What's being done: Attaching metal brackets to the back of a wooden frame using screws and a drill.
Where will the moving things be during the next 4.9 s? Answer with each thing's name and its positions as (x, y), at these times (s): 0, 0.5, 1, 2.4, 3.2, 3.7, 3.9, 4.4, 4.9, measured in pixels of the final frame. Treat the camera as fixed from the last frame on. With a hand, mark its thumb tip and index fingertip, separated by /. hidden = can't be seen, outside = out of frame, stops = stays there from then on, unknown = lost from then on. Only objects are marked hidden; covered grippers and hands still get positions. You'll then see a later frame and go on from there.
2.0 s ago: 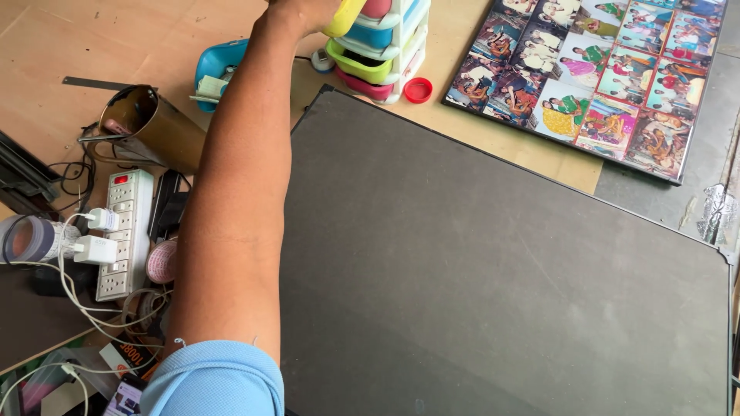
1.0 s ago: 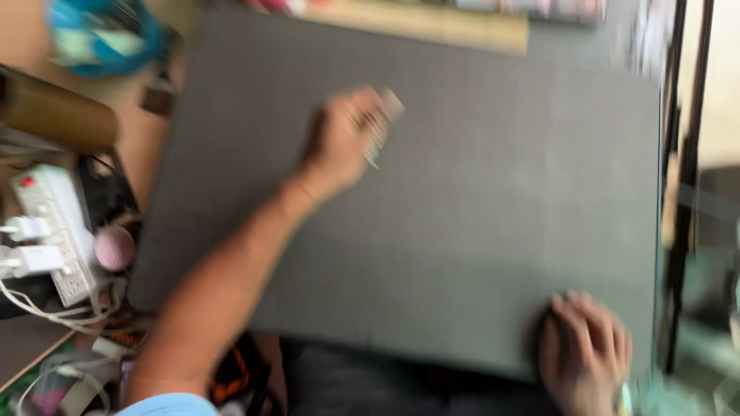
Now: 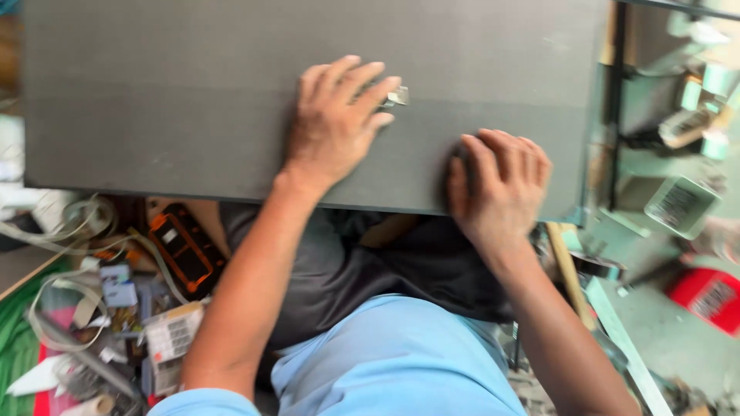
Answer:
metal ring hanger bracket: (398, 96) (398, 96) (410, 122) (458, 197) (456, 196) (452, 196) (451, 196) (457, 192) (457, 193)
bunch of metal ring hanger brackets: (355, 94) (336, 82) stops
large frame with dark grey backing: (312, 75) (312, 75) (336, 82) (330, 126) stops
wooden-handled hammer: (568, 272) (568, 272) (568, 272) (568, 272) (568, 272) (568, 272) (568, 272) (565, 247) (516, 309)
left hand: (388, 121)/(392, 82) (389, 118)/(398, 89) (407, 124)/(404, 122) (449, 212)/(457, 174) (454, 201)/(446, 197) (450, 200)/(441, 199) (451, 203)/(438, 201) (452, 199)/(446, 197) (453, 200)/(444, 198)
right hand: (463, 158)/(472, 135) (468, 149)/(481, 125) (567, 138)/(595, 117) (464, 208)/(462, 196) (482, 207)/(482, 200) (589, 176)/(592, 171) (581, 163)/(593, 157) (549, 234)/(576, 218) (537, 293)/(552, 284)

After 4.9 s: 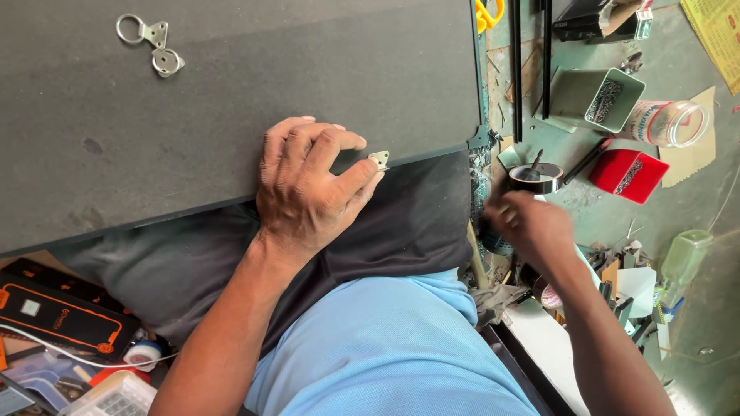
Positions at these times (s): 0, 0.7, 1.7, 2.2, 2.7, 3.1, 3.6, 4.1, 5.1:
metal ring hanger bracket: (379, 161) (375, 161) (373, 167) (375, 164) (376, 159) (378, 165) (389, 163) (397, 167) (398, 164)
wooden-handled hammer: (476, 257) (476, 257) hidden hidden hidden hidden hidden hidden (465, 181)
thin metal nail: hidden hidden hidden hidden (393, 156) (395, 157) (402, 148) (407, 165) hidden
left hand: (377, 166)/(366, 168) (375, 167)/(363, 168) (373, 175)/(358, 176) (374, 167)/(364, 173) (371, 162)/(367, 171) (381, 170)/(375, 158) (385, 153)/(388, 152) (384, 155)/(390, 160) (379, 144)/(386, 154)
right hand: (486, 222)/(497, 208) (532, 158)/(543, 153) (493, 71)/(500, 69) (528, 85)/(533, 72) (399, 147)/(411, 152) (396, 149)/(409, 151) (402, 151)/(402, 145) (504, 169)/(522, 153) (502, 212)/(513, 192)

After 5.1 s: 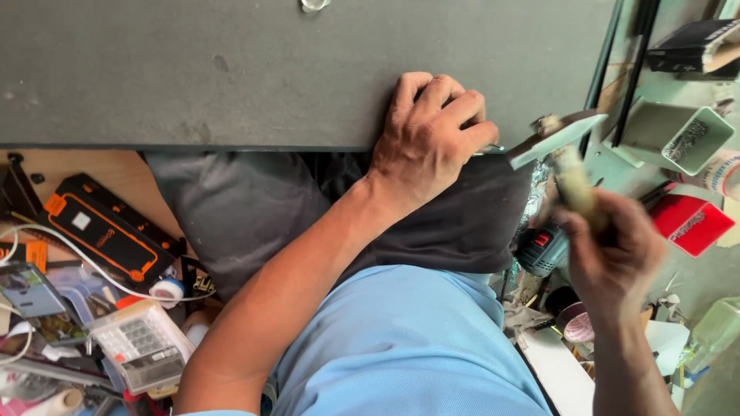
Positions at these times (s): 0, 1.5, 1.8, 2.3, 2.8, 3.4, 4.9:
metal ring hanger bracket: (491, 148) (473, 146) (480, 139) (489, 132) stops
wooden-handled hammer: (571, 173) (632, 157) (550, 206) stops
thin metal nail: hidden (486, 144) (502, 133) (502, 133) (502, 133) (502, 133) hidden
left hand: (479, 124)/(481, 136) (473, 135)/(472, 137) (473, 165)/(475, 135) (484, 141)/(476, 135) (476, 133)/(477, 137) stops
right hand: (576, 220)/(594, 202) (611, 196)/(626, 186) (575, 173)/(586, 157) (580, 108)/(575, 92) (580, 111)/(576, 101) (578, 115)/(573, 105) (658, 96)/(654, 104)

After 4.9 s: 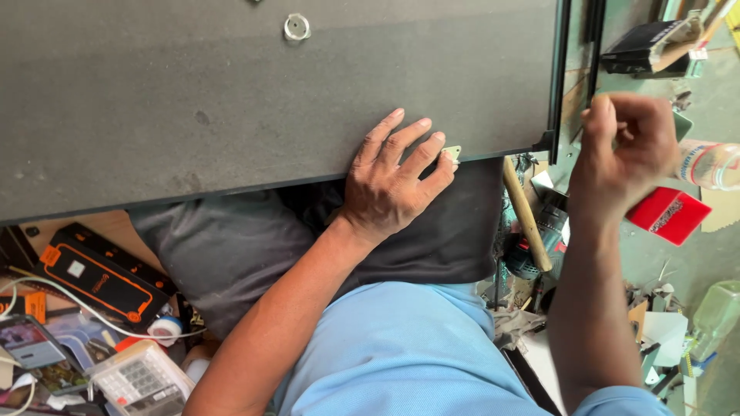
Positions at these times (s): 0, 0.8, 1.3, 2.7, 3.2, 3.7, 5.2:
black cardboard box: (651, 47) (652, 54) (648, 57) (629, 61) stops
small dark screw: hidden hidden hidden (478, 161) (455, 153) stops
right hand: (600, 111)/(598, 118) (688, 60)/(686, 54) (667, 70)/(658, 69) (506, 128)/(510, 133) (461, 160)/(464, 148) stops

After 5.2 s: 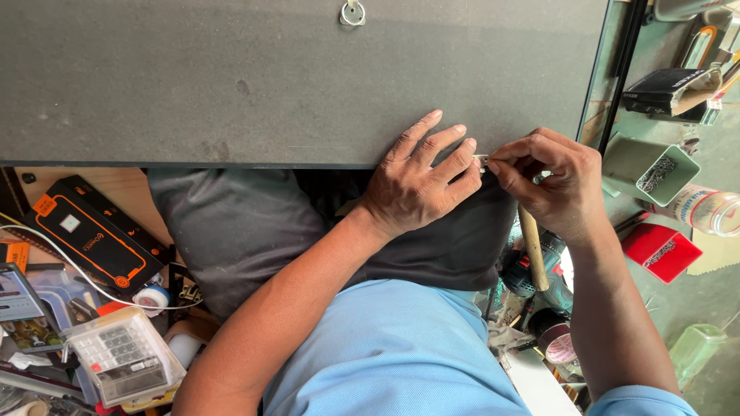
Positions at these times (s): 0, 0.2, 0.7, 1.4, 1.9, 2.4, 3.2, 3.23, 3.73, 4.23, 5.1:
right hand: (491, 167)/(495, 159) (495, 164)/(505, 159) (492, 169)/(496, 159) (514, 155)/(516, 147) (497, 161)/(504, 156) (485, 166)/(488, 154) stops

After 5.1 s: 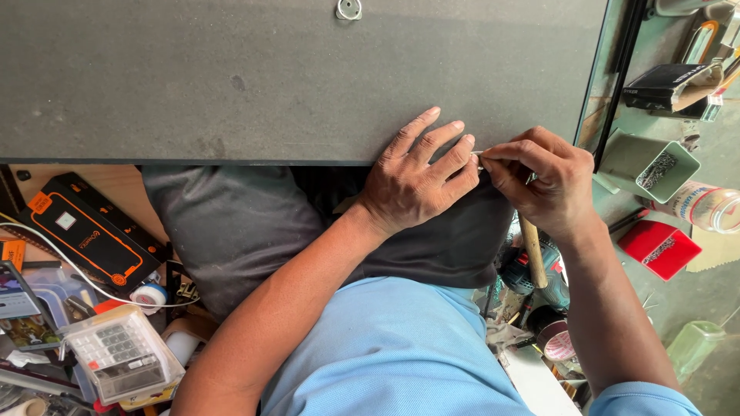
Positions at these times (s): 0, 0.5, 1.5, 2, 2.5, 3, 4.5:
right hand: (486, 162)/(490, 151) (484, 162)/(491, 152) (484, 162)/(492, 153) (486, 161)/(492, 151) (484, 160)/(491, 152) (485, 162)/(491, 152) (546, 164)/(550, 165)

